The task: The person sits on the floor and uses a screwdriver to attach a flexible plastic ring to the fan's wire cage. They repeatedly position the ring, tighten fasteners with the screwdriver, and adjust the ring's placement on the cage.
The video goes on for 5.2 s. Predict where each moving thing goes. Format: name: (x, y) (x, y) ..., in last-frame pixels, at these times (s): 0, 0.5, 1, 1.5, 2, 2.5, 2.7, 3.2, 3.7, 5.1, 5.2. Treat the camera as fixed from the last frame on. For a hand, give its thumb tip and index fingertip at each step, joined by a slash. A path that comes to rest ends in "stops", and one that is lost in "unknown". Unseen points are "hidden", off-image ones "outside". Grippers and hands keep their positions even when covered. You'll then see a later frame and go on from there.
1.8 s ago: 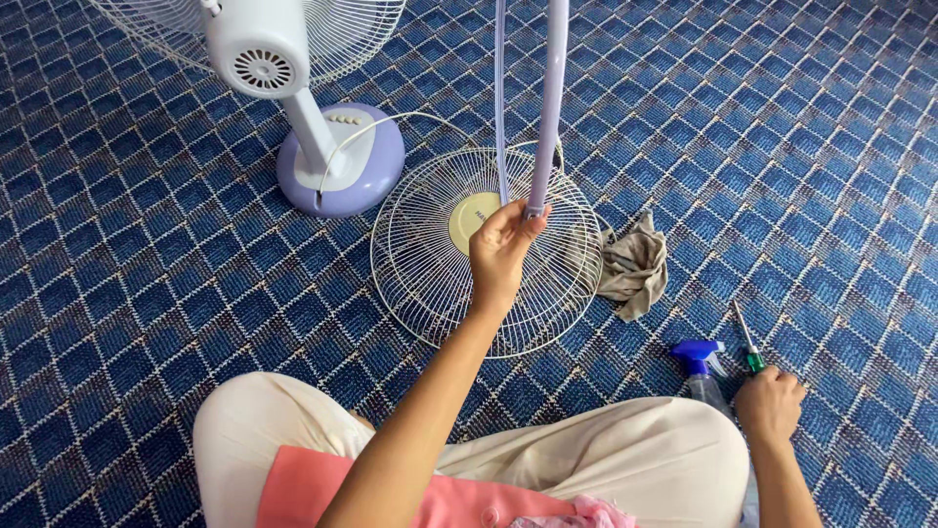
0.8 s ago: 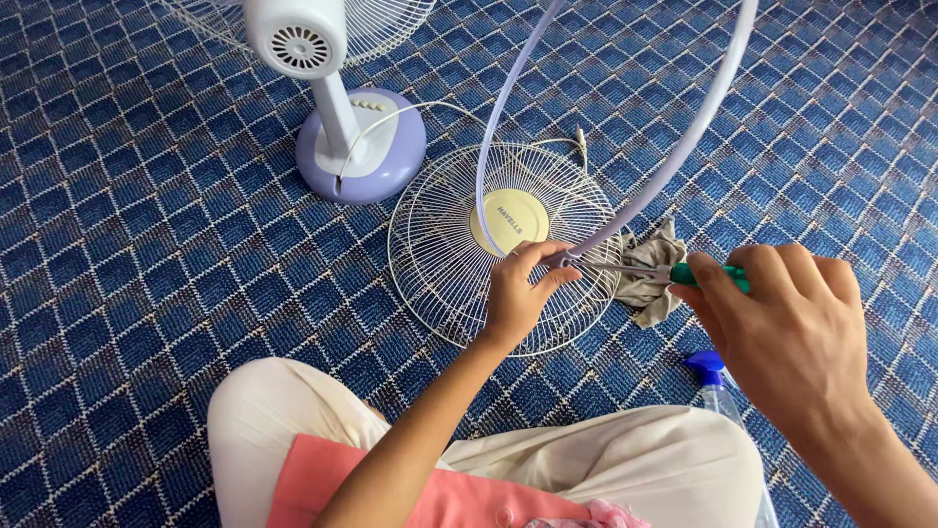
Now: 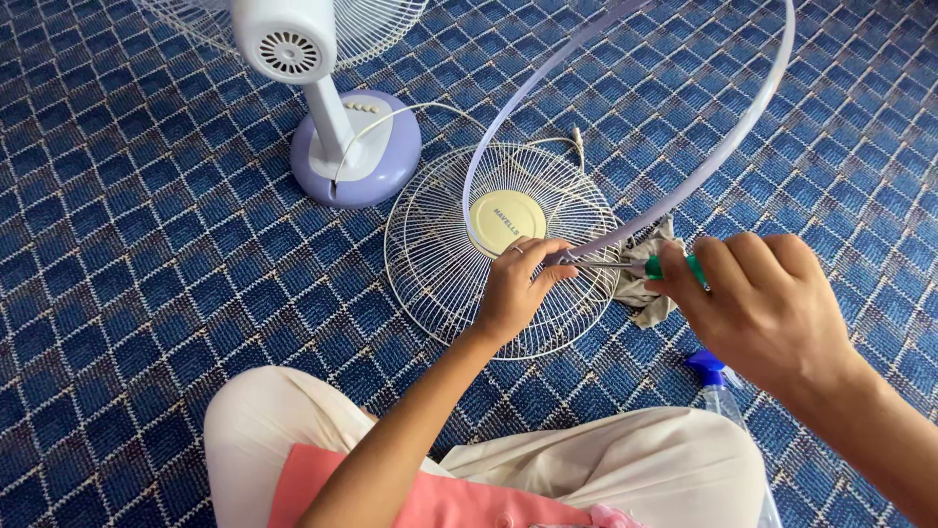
lavender plastic fan ring: (701, 173) (720, 190) (729, 208) (726, 202) (729, 211) (740, 216) (737, 202) (753, 253) (745, 238) (756, 225) (767, 240)
green-handled screwdriver: (654, 267) (670, 285) (653, 294) (651, 296) (647, 308) (652, 302) (637, 313) (629, 321) (635, 311) (630, 320) (626, 322)
left hand: (578, 270)/(567, 247) (581, 277)/(572, 254) (581, 285)/(573, 259) (572, 282)/(565, 259) (572, 283)/(566, 258) (569, 288)/(561, 266) (561, 281)/(555, 258) stops
right hand: (666, 286)/(671, 248) (658, 294)/(706, 313) (698, 312)/(672, 280) (665, 299)/(674, 313) (672, 348)/(668, 305) (667, 327)/(666, 294) (652, 335)/(654, 320) (642, 328)/(656, 305) (655, 335)/(660, 303) (639, 338)/(654, 344) (644, 323)/(636, 357)

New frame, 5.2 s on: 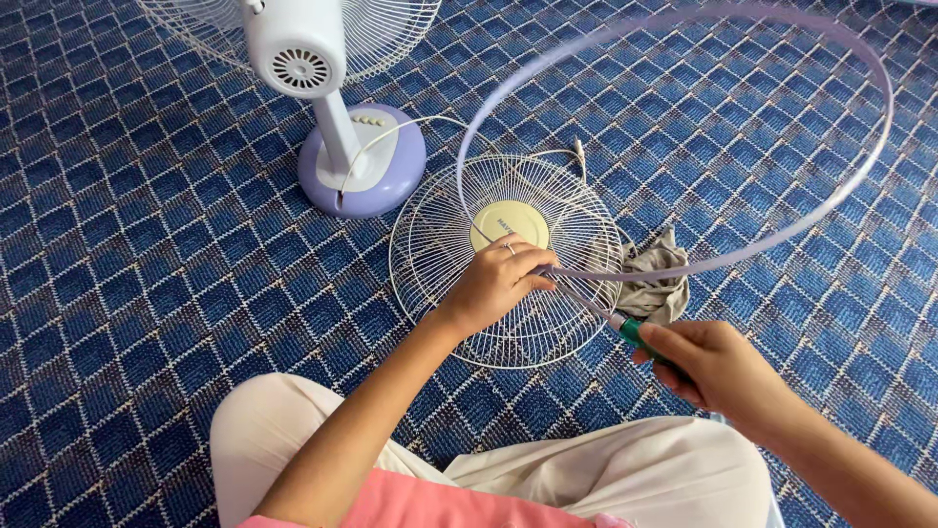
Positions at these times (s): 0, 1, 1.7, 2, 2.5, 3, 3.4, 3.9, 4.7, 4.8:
lavender plastic fan ring: (762, 245) (706, 186) (654, 166) (690, 180) (724, 188) (718, 186) (701, 178) (696, 173) (690, 161) (694, 162)
green-handled screwdriver: (626, 327) (619, 309) (600, 317) (599, 319) (578, 328) (595, 315) (596, 307) (602, 290) (603, 299) (606, 299)
left hand: (556, 288)/(553, 264) (527, 254)/(538, 278) (529, 272)/(546, 298) (534, 277)/(549, 307) (535, 271)/(540, 305) (536, 275)/(545, 309) (538, 273)/(547, 307) (543, 267)/(553, 301) (545, 265)/(555, 297) (547, 263)/(558, 296)
right hand: (644, 328)/(637, 362) (634, 334)/(642, 312) (624, 352)/(619, 321) (628, 359)/(611, 318) (614, 366)/(584, 321) (621, 344)/(623, 306) (627, 314)/(662, 306) (645, 300)/(630, 269) (638, 327)/(633, 303) (635, 332)/(621, 293)

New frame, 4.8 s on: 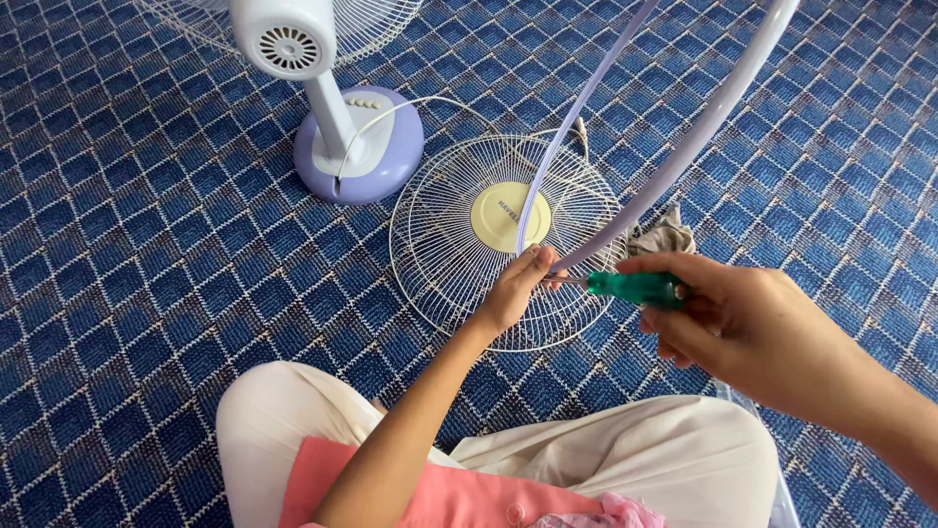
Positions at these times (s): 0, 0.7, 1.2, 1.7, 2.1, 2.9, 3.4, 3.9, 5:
lavender plastic fan ring: (692, 144) (681, 142) (684, 137) (681, 133) (685, 135) (694, 137) (690, 130) (688, 127) (677, 119)
green-handled screwdriver: (602, 283) (605, 284) (599, 277) (601, 269) (602, 272) (604, 271) (604, 274) (614, 262) (617, 265)
left hand: (544, 250)/(556, 283) (544, 249)/(558, 284) (545, 244)/(559, 279) (545, 242)/(564, 272) (546, 244)/(563, 276) (547, 248)/(563, 280) (549, 240)/(565, 274) (550, 239)/(569, 271) (544, 225)/(559, 260)
right hand: (632, 315)/(618, 277) (625, 286)/(624, 269) (622, 296)/(648, 252) (641, 292)/(659, 257) (618, 283)/(645, 243) (616, 269)/(653, 235) (628, 294)/(623, 259) (645, 268)/(662, 248) (654, 285)/(631, 255)

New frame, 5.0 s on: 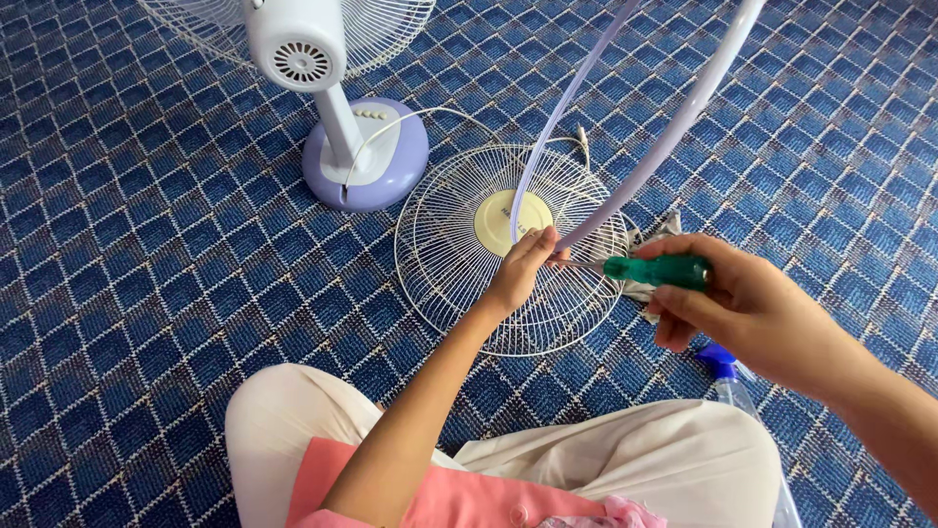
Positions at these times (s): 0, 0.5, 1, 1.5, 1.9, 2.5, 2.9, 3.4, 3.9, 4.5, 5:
lavender plastic fan ring: (679, 126) (692, 130) (697, 129) (673, 121) (670, 123) (669, 126) (648, 125) (625, 111) (679, 124) (656, 129) (718, 148)
green-handled screwdriver: (619, 268) (620, 260) (622, 263) (623, 253) (619, 260) (615, 252) (682, 225) (769, 259) (820, 343) (706, 312) (621, 277)
left hand: (547, 229)/(562, 263) (559, 237)/(574, 269) (560, 227)/(575, 260) (553, 224)/(569, 257) (552, 222)/(566, 258) (554, 225)/(567, 259) (550, 226)/(571, 255) (558, 211)/(586, 227) (569, 225)/(586, 246) (573, 221)/(591, 230) (564, 259)/(570, 226)
right hand: (655, 288)/(633, 259) (655, 260)/(666, 272) (653, 269)/(701, 274) (658, 272)/(660, 242) (650, 280)/(639, 236) (648, 270)/(655, 245) (750, 191)/(748, 222) (821, 231)/(835, 255) (838, 334)/(862, 351) (693, 228)/(686, 227) (598, 208)/(600, 215)

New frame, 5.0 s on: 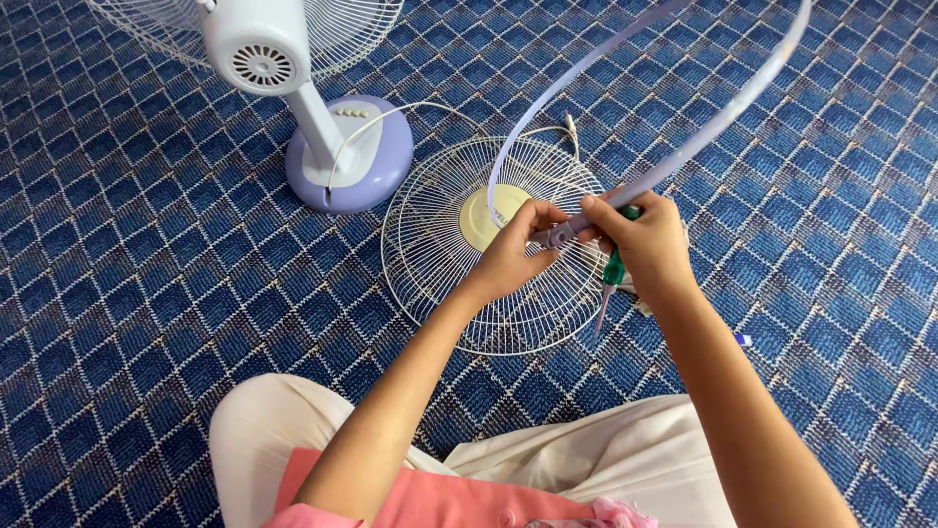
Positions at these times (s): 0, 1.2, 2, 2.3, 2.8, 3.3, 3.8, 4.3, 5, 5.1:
lavender plastic fan ring: (709, 132) (679, 224) (670, 217) (672, 221) (679, 221) (678, 230) (691, 240) (687, 226) (678, 174) (683, 151)
green-handled screwdriver: (613, 271) (600, 296) (604, 295) (598, 298) (600, 299) (590, 313) (593, 311) (595, 308) (563, 301) (570, 299)
left hand: (556, 255)/(560, 220) (575, 254)/(567, 234) (563, 246)/(559, 236) (561, 244)/(557, 233) (553, 246)/(544, 232) (555, 244)/(551, 227) (561, 257)/(552, 236) (560, 255)/(558, 239) (533, 248)/(531, 230) (529, 245)/(525, 231)
right hand: (585, 201)/(589, 208) (589, 248)/(607, 239) (600, 238)/(611, 224) (598, 237)/(606, 229) (594, 239)/(597, 229) (585, 241)/(584, 242) (581, 249)/(585, 246) (579, 249)/(582, 248) (553, 256)/(557, 247) (575, 264)/(579, 237)

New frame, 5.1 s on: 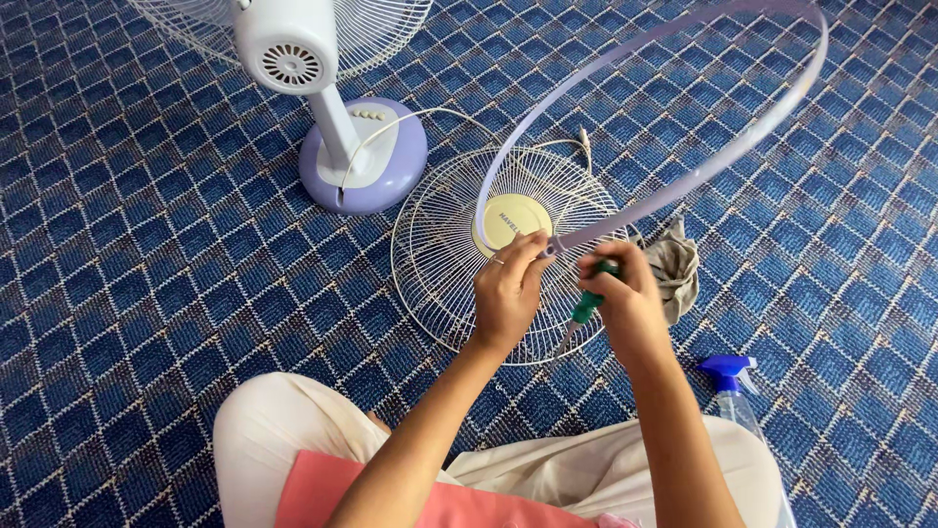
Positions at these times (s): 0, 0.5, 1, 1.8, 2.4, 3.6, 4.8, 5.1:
lavender plastic fan ring: (706, 170) (703, 151) (679, 110) (616, 98) (647, 99) (634, 118) (647, 122) (632, 119)
green-handled screwdriver: (583, 309) (619, 273) (615, 266) (598, 237) (596, 237) (590, 243) (574, 270) (578, 277)
left hand: (546, 254)/(544, 240) (536, 252)/(530, 231) (537, 249)/(527, 236) (534, 255)/(521, 243) (536, 256)/(523, 246) (550, 285)/(541, 252) (540, 273)/(530, 253) (541, 274)/(529, 254)
right hand: (591, 275)/(594, 249) (650, 254)/(656, 239) (630, 256)/(684, 240) (597, 238)/(655, 210) (597, 236)/(653, 205) (589, 254)/(634, 201) (600, 299)/(610, 257) (589, 298)/(632, 276)

